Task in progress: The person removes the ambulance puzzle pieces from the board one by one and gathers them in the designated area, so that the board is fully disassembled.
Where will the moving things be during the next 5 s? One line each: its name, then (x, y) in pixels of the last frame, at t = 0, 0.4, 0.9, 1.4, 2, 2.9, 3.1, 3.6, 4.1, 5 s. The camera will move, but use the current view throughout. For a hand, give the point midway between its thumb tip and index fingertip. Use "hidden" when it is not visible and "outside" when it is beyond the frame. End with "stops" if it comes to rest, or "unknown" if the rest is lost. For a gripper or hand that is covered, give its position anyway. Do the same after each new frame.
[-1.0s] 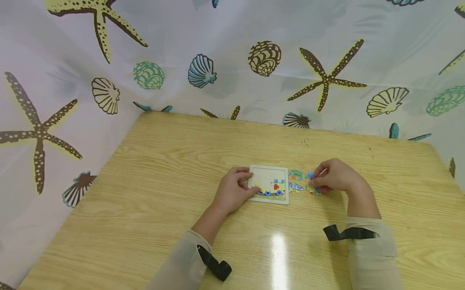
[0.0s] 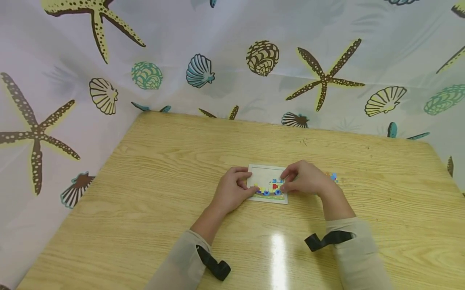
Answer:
puzzle piece with red cross: (276, 185) (276, 185) (275, 187) (283, 182) (293, 181) (312, 182) (315, 182) (328, 185) (334, 188) (331, 192)
right hand: (265, 180) (263, 181) (262, 184) (267, 179) (276, 177) (294, 176) (297, 176) (308, 178) (313, 182) (307, 182)

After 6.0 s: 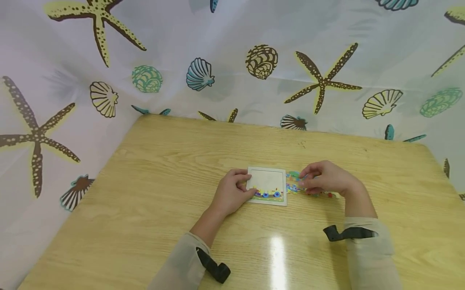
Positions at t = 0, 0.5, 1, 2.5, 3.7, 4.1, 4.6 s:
corner puzzle piece with dark blue and orange patch: (256, 195) (256, 195) (256, 195) (256, 192) (270, 189) (282, 193) (293, 196)
right hand: (282, 178) (269, 180) (254, 183) (242, 186) (255, 183) (266, 186) (277, 188)

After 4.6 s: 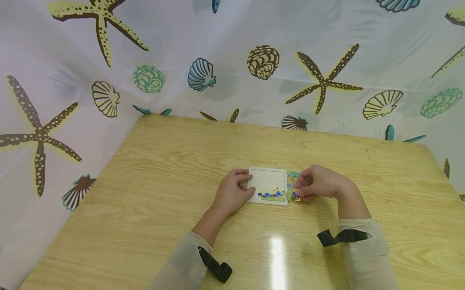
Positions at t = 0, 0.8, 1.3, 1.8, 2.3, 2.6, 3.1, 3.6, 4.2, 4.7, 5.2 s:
wide edge puzzle piece with blue wheel: (267, 196) (267, 196) (267, 196) (267, 196) (267, 196) (267, 195) (268, 194) (275, 193) (293, 190) (305, 195) (314, 204)
right hand: (278, 188) (279, 196) (276, 194) (258, 188) (255, 192) (256, 189) (257, 188) (263, 185) (278, 184) (288, 189) (297, 195)

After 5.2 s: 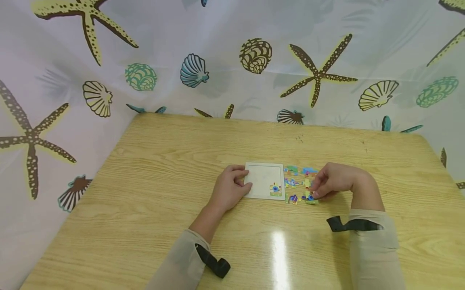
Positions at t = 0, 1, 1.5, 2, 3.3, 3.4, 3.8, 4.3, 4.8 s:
square corner puzzle piece with blue wheel: (275, 190) (275, 190) (275, 190) (275, 190) (274, 188) (274, 188) (276, 186) (290, 190) (310, 193)
right hand: (293, 190) (294, 189) (280, 178) (262, 179) (259, 182) (259, 181) (261, 178) (272, 179) (289, 181)

